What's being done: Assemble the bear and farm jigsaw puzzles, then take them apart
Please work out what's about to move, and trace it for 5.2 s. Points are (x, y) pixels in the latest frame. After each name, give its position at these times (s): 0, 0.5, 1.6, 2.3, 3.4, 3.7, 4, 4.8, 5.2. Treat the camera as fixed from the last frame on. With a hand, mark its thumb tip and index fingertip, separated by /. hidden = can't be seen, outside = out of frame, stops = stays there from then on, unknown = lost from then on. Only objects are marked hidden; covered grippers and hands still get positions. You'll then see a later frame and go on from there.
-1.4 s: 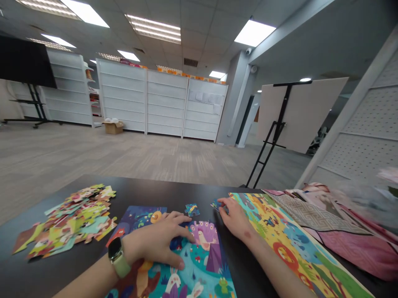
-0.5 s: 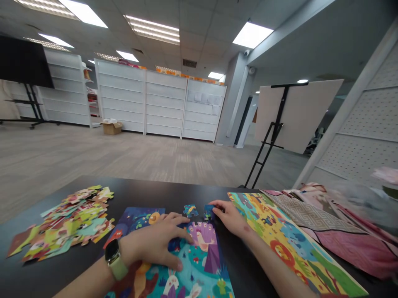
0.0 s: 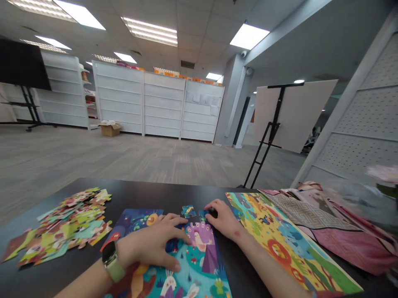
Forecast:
blue and yellow puzzle piece: (188, 212) (188, 212) (188, 212) (187, 209) (180, 213) (189, 213) (197, 212) (193, 212) (194, 216)
blue and purple puzzle piece: hidden (235, 212) (231, 218) (216, 213) (210, 212) (204, 218) hidden hidden hidden
left hand: (182, 279)/(194, 247) (182, 278)/(194, 246) (169, 212)/(182, 205) (184, 212)/(191, 205) (179, 219)/(184, 217) (191, 224)/(196, 212) (196, 214)/(196, 206) (189, 216)/(191, 209) (190, 219)/(193, 218)
right hand: (209, 213)/(205, 208) (232, 217)/(230, 209) (230, 227)/(228, 217) (220, 214)/(213, 211) (210, 209)/(209, 203) (204, 213)/(202, 208) (199, 224)/(198, 209) (204, 212)/(198, 211) (206, 221)/(195, 224)

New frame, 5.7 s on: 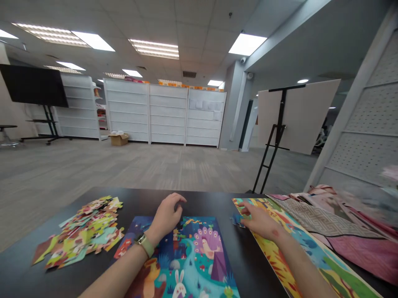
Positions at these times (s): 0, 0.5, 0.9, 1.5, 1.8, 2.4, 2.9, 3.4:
blue bear jigsaw puzzle: (177, 263) (177, 263) (177, 263) (177, 263) (177, 263) (182, 243) (202, 251) (228, 247)
dark blue edge puzzle piece: (238, 219) (208, 226) (179, 217) (173, 219) (176, 220) hidden hidden hidden
left hand: (178, 207)/(187, 204) (202, 226)/(199, 216) (176, 216)/(178, 212) (173, 221)/(175, 216) (173, 223)/(177, 213) (180, 253)/(184, 241) outside outside/(158, 281)
right hand: (245, 221)/(237, 207) (212, 235)/(206, 222) (213, 223)/(208, 215) (213, 226)/(207, 219) (213, 226)/(207, 221) (212, 253)/(214, 232) outside/(200, 253) outside/(213, 254)

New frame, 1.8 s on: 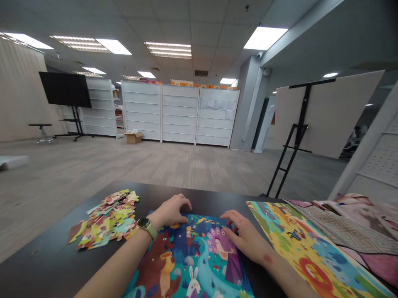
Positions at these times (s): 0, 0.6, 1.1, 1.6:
blue bear jigsaw puzzle: (188, 259) (197, 245) (220, 262) (249, 260)
left hand: (186, 220)/(190, 211) (196, 251)/(198, 240) outside (170, 297)/(174, 276)
right hand: (227, 228)/(220, 222) (227, 255)/(228, 235) outside/(214, 254) outside/(227, 257)

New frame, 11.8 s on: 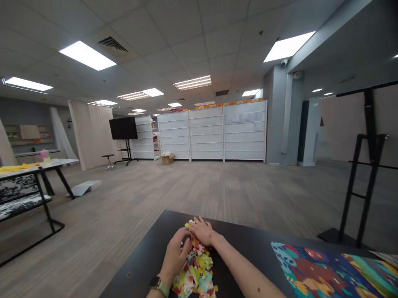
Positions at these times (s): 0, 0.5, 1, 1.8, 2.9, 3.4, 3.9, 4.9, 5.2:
pile of farm puzzle pieces: (195, 265) (195, 275) (199, 272) (203, 271) (208, 275) (200, 278) (197, 275) (207, 267) (210, 265)
left hand: (188, 238)/(193, 234) (185, 251)/(186, 242) outside/(191, 256) (188, 288)/(188, 261) (189, 274)/(193, 273) unknown
right hand: (192, 228)/(188, 224) (203, 242)/(199, 232) (211, 257)/(212, 241) (228, 281)/(220, 258) (242, 271)/(236, 261) (245, 277)/(238, 264) outside/(220, 271) (218, 297)/(206, 291) outside

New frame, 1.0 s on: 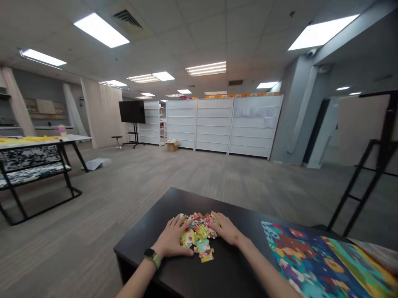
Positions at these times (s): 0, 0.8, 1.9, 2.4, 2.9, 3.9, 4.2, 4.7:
pile of farm puzzle pieces: (198, 233) (201, 233) (206, 235) (199, 237) (197, 235) (206, 230) (209, 229) (210, 227)
left hand: (191, 256)/(193, 222) (190, 241)/(191, 224) (192, 230)/(194, 231) unknown
right hand: (209, 224)/(211, 215) (221, 242)/(216, 227) (233, 237)/(229, 230) (235, 240)/(231, 232) (217, 253)/(216, 234) (212, 250)/(203, 245) (201, 268)/(188, 250) (210, 244)/(206, 247)

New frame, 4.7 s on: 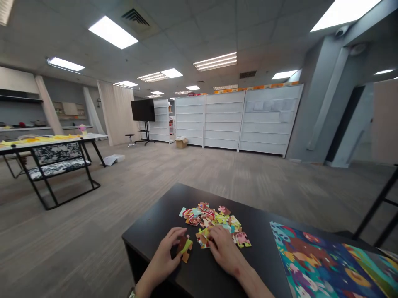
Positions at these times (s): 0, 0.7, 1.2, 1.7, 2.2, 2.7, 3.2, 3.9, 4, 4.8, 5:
brown and green puzzle piece: (185, 248) (196, 260) (223, 268) (221, 264) (224, 269) (227, 275) (231, 282) (231, 267) (229, 266) (230, 284) (227, 285)
mint green puzzle piece: hidden (233, 216) (226, 231) stops
pink puzzle piece: hidden hidden hidden hidden (216, 208) (204, 259) (198, 267) (204, 272) stops
pink and brown puzzle piece: (241, 239) (241, 239) (241, 239) (241, 239) (242, 238) (239, 235) (216, 270) (214, 273) (214, 274) (215, 277) (214, 278)
left hand: (180, 252)/(189, 231) (203, 274)/(198, 253) (219, 210)/(218, 211) (219, 210)/(226, 207) (215, 206)/(217, 203) (202, 255)/(205, 247) (198, 278)/(209, 264) (201, 283)/(213, 281) (198, 282)/(212, 278) (198, 279)/(214, 282) (197, 278)/(212, 278)
right hand: (212, 240)/(208, 243) (244, 212)/(238, 212) (229, 243)/(229, 252) (226, 273)/(221, 269) (247, 238)/(251, 241) (239, 232)/(240, 232) (216, 262)/(212, 264) (223, 251)/(224, 254) (223, 258)/(223, 257) (235, 283)/(225, 280) (231, 287)/(221, 279)

